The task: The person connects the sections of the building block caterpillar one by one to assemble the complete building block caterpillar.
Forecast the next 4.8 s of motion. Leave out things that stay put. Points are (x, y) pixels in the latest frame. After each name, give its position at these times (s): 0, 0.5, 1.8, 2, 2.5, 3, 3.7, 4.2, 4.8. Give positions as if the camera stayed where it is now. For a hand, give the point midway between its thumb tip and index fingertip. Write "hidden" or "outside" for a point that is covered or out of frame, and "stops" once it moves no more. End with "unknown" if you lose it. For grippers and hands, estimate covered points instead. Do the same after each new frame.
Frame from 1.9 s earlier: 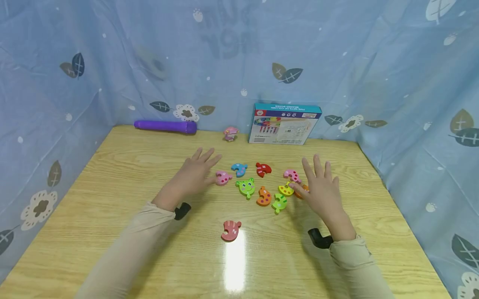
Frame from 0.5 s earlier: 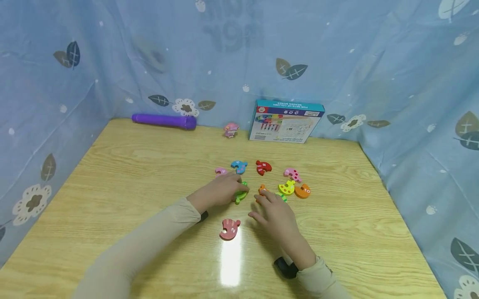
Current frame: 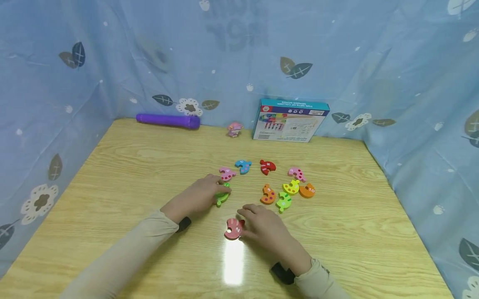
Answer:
green caterpillar head block: (222, 194) (206, 190) stops
coral red number 2 block: (234, 229) (232, 229) (205, 203) (205, 203) (206, 204) stops
orange dotted number 3 block: (268, 195) (268, 195) (268, 195) (268, 195) (268, 195) (267, 195) (266, 195) (238, 204) (217, 210)
left hand: (224, 195) (210, 193) (208, 187) stops
right hand: (239, 225) (228, 229) (205, 205) (205, 205) (206, 204) (251, 193) (261, 196) (233, 204) (213, 211)

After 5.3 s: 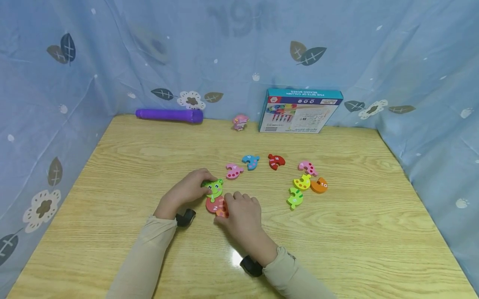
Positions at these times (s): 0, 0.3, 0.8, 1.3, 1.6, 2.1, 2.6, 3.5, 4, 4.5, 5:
pink dotted number 4 block: (234, 171) (234, 171) (234, 171) (234, 171) (234, 171) (231, 171) (233, 174) (233, 197) (233, 200) stops
right hand: (221, 213) (222, 214) (225, 212) (234, 178) (233, 171) (229, 177) (231, 176) (229, 199) (229, 202) (230, 203) (256, 197)

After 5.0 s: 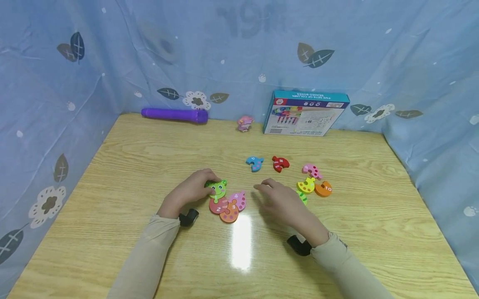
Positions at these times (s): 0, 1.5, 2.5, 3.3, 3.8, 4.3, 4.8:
green striped block: (301, 199) (284, 199) (245, 191) stops
right hand: (260, 199) (282, 200) (244, 193) (241, 196) (248, 180) (251, 165) (253, 166)

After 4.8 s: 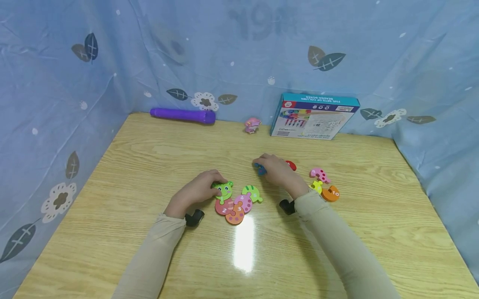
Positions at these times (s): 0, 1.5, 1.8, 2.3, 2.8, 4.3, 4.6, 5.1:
blue block: (260, 169) (262, 200) stops
yellow dotted block: (316, 188) (316, 188) (316, 188) (316, 188) (316, 188) (282, 202) (274, 209) (272, 211)
right hand: (260, 168) (260, 201) (259, 203) (262, 202) (288, 193) (280, 202) (273, 210) (270, 212)

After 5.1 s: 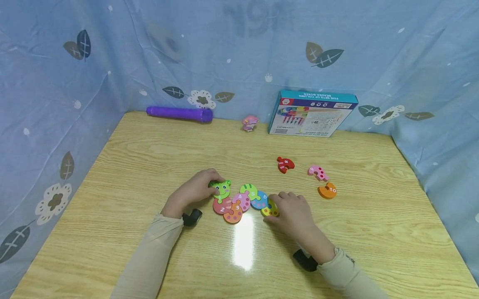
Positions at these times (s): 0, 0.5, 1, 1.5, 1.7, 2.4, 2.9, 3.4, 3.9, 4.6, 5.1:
dark red striped block: (285, 164) (285, 164) (285, 164) (283, 165) (283, 165) (287, 174) (277, 194) stops
right hand: (268, 211) (275, 202) (283, 175) (282, 168) (283, 168) (286, 179) (278, 198) (277, 202) (278, 201) (314, 178) (314, 173)

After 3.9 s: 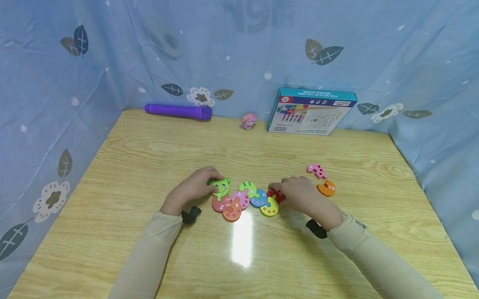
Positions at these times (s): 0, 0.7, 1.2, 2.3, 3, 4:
pink block with magenta spots: (317, 170) (317, 171) (316, 173) (284, 184) stops
right hand: (277, 199) (313, 176) (313, 171) (282, 188) (282, 189) (328, 187)

